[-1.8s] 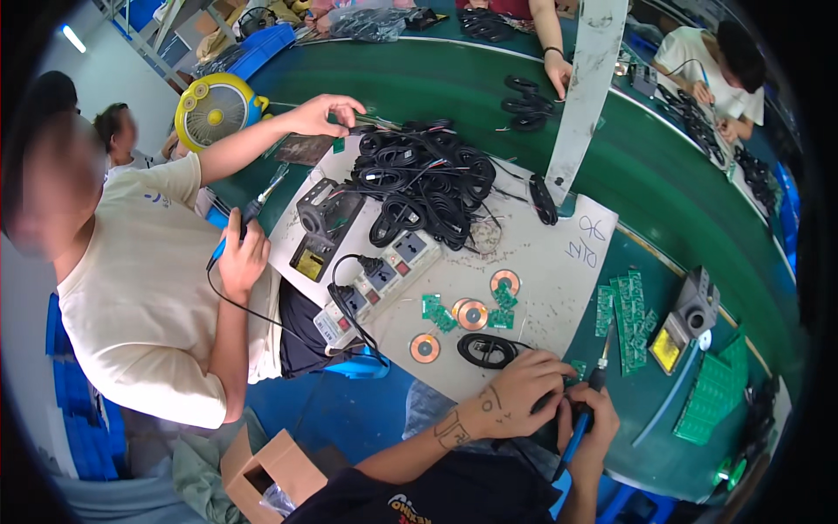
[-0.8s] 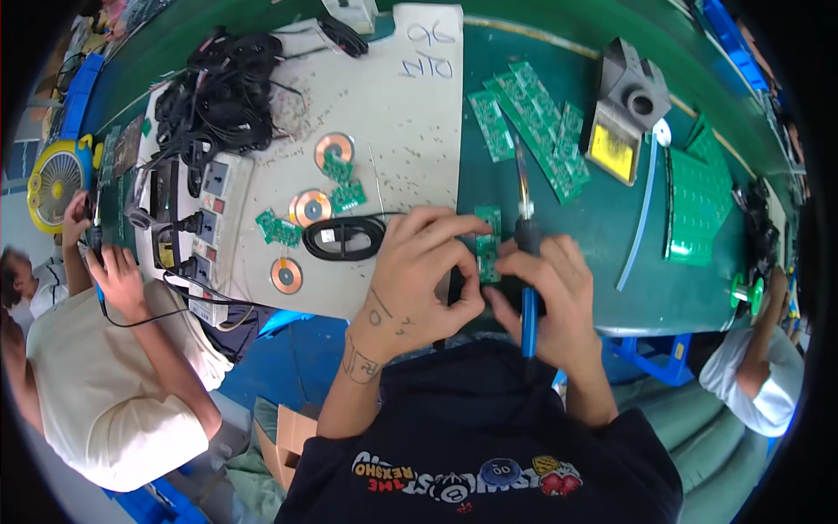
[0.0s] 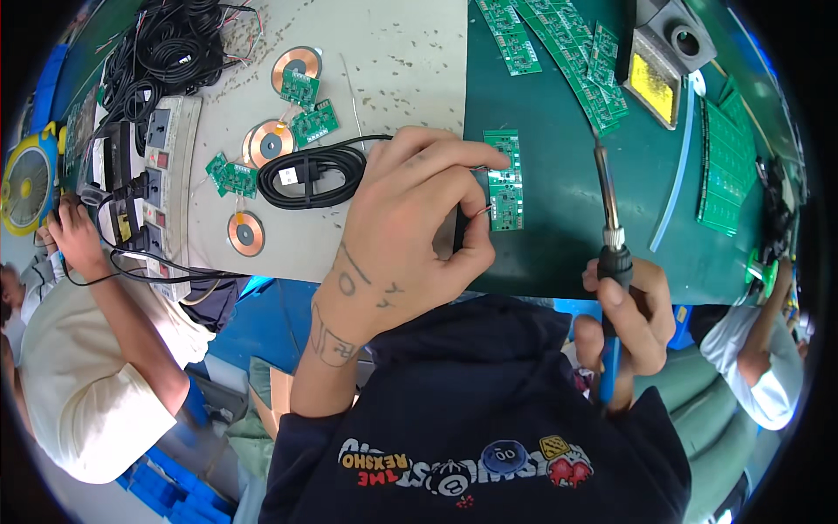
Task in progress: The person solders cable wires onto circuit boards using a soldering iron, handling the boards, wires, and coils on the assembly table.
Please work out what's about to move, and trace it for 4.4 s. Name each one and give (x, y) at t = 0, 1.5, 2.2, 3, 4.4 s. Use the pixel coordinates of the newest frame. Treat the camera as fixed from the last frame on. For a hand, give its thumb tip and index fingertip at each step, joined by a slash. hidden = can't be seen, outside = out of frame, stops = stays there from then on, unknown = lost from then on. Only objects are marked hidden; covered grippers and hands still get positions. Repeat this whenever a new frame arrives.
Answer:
blue-handled soldering iron: (614, 269) (550, 304) (631, 255) (561, 196) (555, 197)
right hand: (562, 319)/(574, 291) (542, 328)/(544, 297) (587, 301)/(624, 254) (504, 228)/(535, 219) (508, 240)/(521, 221)

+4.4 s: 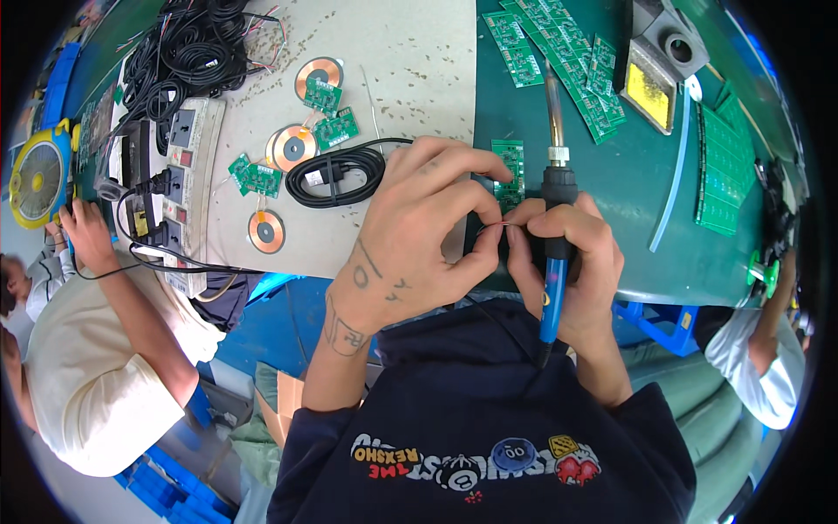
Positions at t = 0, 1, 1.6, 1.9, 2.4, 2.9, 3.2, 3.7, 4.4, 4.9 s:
blue-handled soldering iron: (559, 199) (617, 254) (571, 297) (567, 296) (565, 298) (628, 272) (610, 215) (564, 203) (558, 190) (566, 181)
right hand: (516, 241)/(528, 221) (583, 309)/(586, 260) (580, 335)/(571, 289) (569, 333)/(561, 290) (563, 332)/(559, 290) (616, 313)/(626, 266) (567, 244)/(584, 210) (511, 234)/(515, 222) (503, 231)/(508, 208) (521, 230)/(532, 203)

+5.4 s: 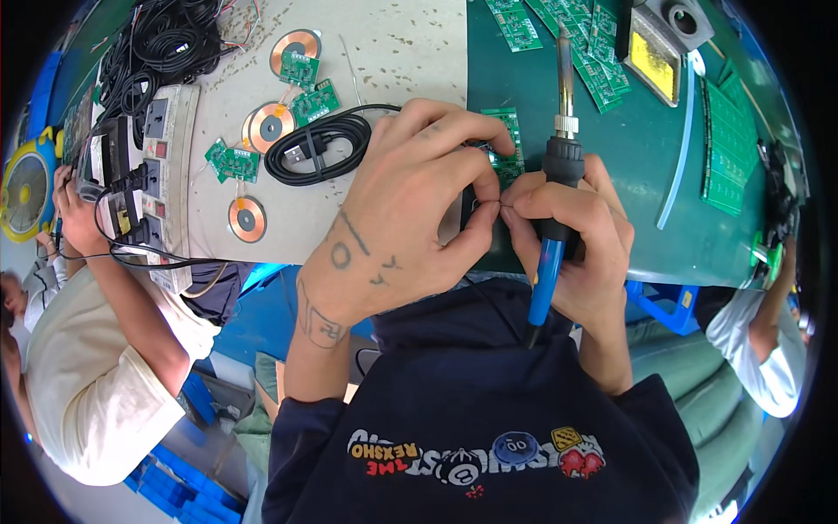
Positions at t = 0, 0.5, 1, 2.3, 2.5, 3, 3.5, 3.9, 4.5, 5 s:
blue-handled soldering iron: (563, 170) (571, 183) (580, 188) (595, 204) (590, 203) (598, 278) (558, 292) (552, 295) stops
right hand: (514, 215)/(520, 207) (517, 227)/(512, 205) (533, 220)/(525, 197) (545, 226)/(534, 206) (560, 232)/(560, 200) (586, 310)/(595, 279) (547, 317)/(546, 290) (541, 321)/(541, 295) stops

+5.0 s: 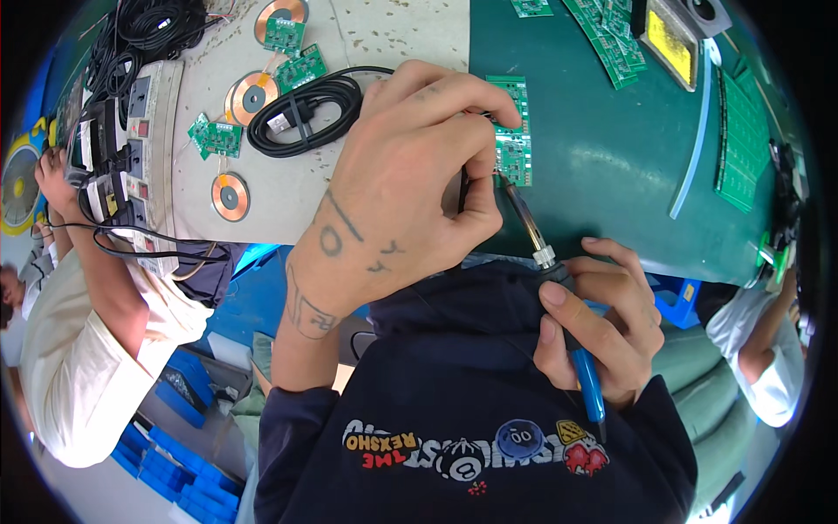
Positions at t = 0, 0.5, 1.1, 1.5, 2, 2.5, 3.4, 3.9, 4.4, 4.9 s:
blue-handled soldering iron: (558, 286) (623, 256) (632, 181) (648, 200) (688, 198) (696, 206) (690, 229) (727, 220) (755, 180) (749, 185)
green rectangular circuit board: (511, 132) (510, 130) (528, 130) (566, 181) (637, 185) (644, 202) (605, 216) (601, 194) (563, 10) hidden
coiled black USB cable: (304, 115) (304, 115) (304, 115) (326, 139) (387, 155) (427, 194) hidden hidden (576, 324) hidden
left hand: (466, 180)/(468, 185) (465, 181)/(464, 185) (480, 194)/(482, 196) (495, 241)/(508, 246) (493, 230)/(514, 183) (510, 308)/(538, 252) (568, 278)/(578, 256) (555, 297)/(563, 286) (563, 265)/(592, 241) unknown
right hand: (541, 308)/(542, 286) (595, 289)/(618, 259) (556, 203)/(590, 184) (569, 218)/(621, 226) (625, 210)/(682, 217) (641, 213)/(691, 232) (619, 230)/(681, 255) (666, 203)/(717, 235) (717, 157)/(743, 180) (715, 161)/(739, 182)

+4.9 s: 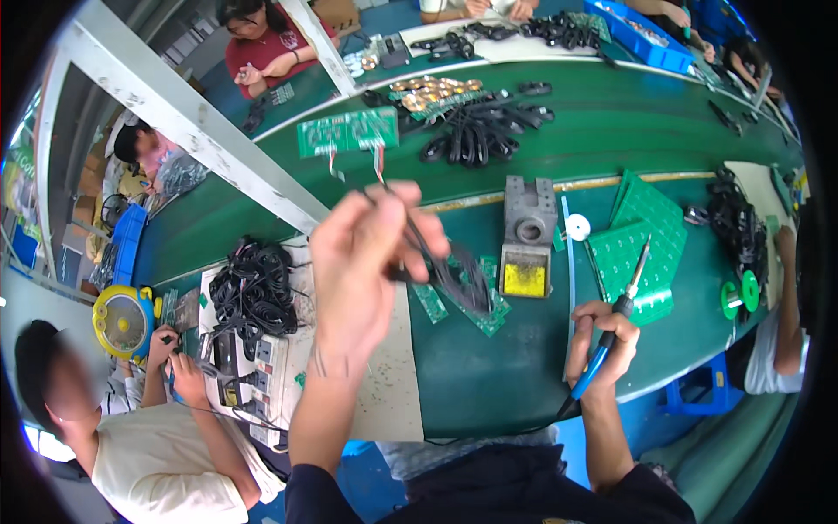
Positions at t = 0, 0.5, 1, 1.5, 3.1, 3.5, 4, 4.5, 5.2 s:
blue-handled soldering iron: (619, 313) (611, 307) (607, 301) (609, 301) (614, 295) stops
green rectangular circuit board: (348, 132) (358, 209) stops
coiled black USB cable: (458, 278) (378, 162) stops
bunch of copper coils with small green boards: (324, 373) (324, 373) (324, 373) (324, 373) (315, 370) (326, 365) (325, 364) (332, 364) (295, 407)
left hand: (387, 207)/(403, 199) (389, 202)/(354, 185) (422, 204)/(402, 171) (442, 229)/(422, 204) (319, 374)/(319, 351) (319, 380)/(323, 360) (323, 375)/(323, 357) (337, 375)/(332, 353) (294, 410)/(277, 398)
right hand: (585, 322)/(600, 325) (578, 323)/(589, 317) (577, 319)/(584, 311) (580, 317)/(584, 309) (589, 311)/(593, 297) unknown

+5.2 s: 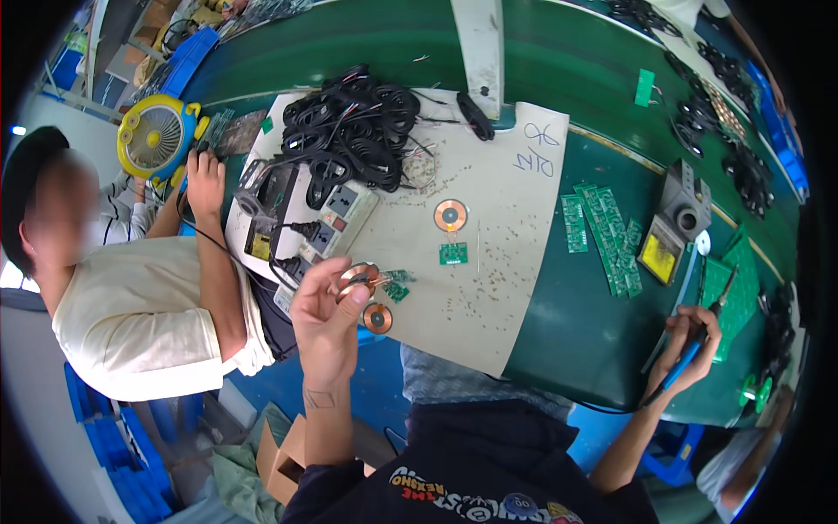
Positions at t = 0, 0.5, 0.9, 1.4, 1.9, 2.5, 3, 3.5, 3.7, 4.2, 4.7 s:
blue-handled soldering iron: (708, 320) (709, 321) (709, 316) (708, 319) (709, 320) (711, 315) (706, 315) (580, 320) (580, 324) (589, 322) (596, 322)
bunch of copper coils with small green boards: (367, 286) (404, 300) (387, 311) (389, 313) (387, 321) (497, 310) (509, 323) (519, 322) (517, 321) (519, 318) (526, 334)
left hand: (365, 289)/(347, 267) (384, 313)/(375, 309) (368, 321)/(372, 329) (368, 314)/(377, 325) (368, 318)/(383, 313) (501, 314)/(495, 304) (515, 331)/(506, 321) (528, 321)/(519, 320) (530, 321)/(523, 317) (531, 351)/(532, 298) (527, 377)/(528, 299)
right hand: (685, 317)/(696, 308) (690, 315)/(699, 303) (689, 314)/(698, 300) (691, 314)/(699, 297) (691, 314)/(700, 298) (687, 314)/(699, 302) (681, 316)/(693, 305) (517, 361)/(551, 335) (525, 352)/(553, 337) (535, 348)/(567, 338) (536, 348)/(568, 335)

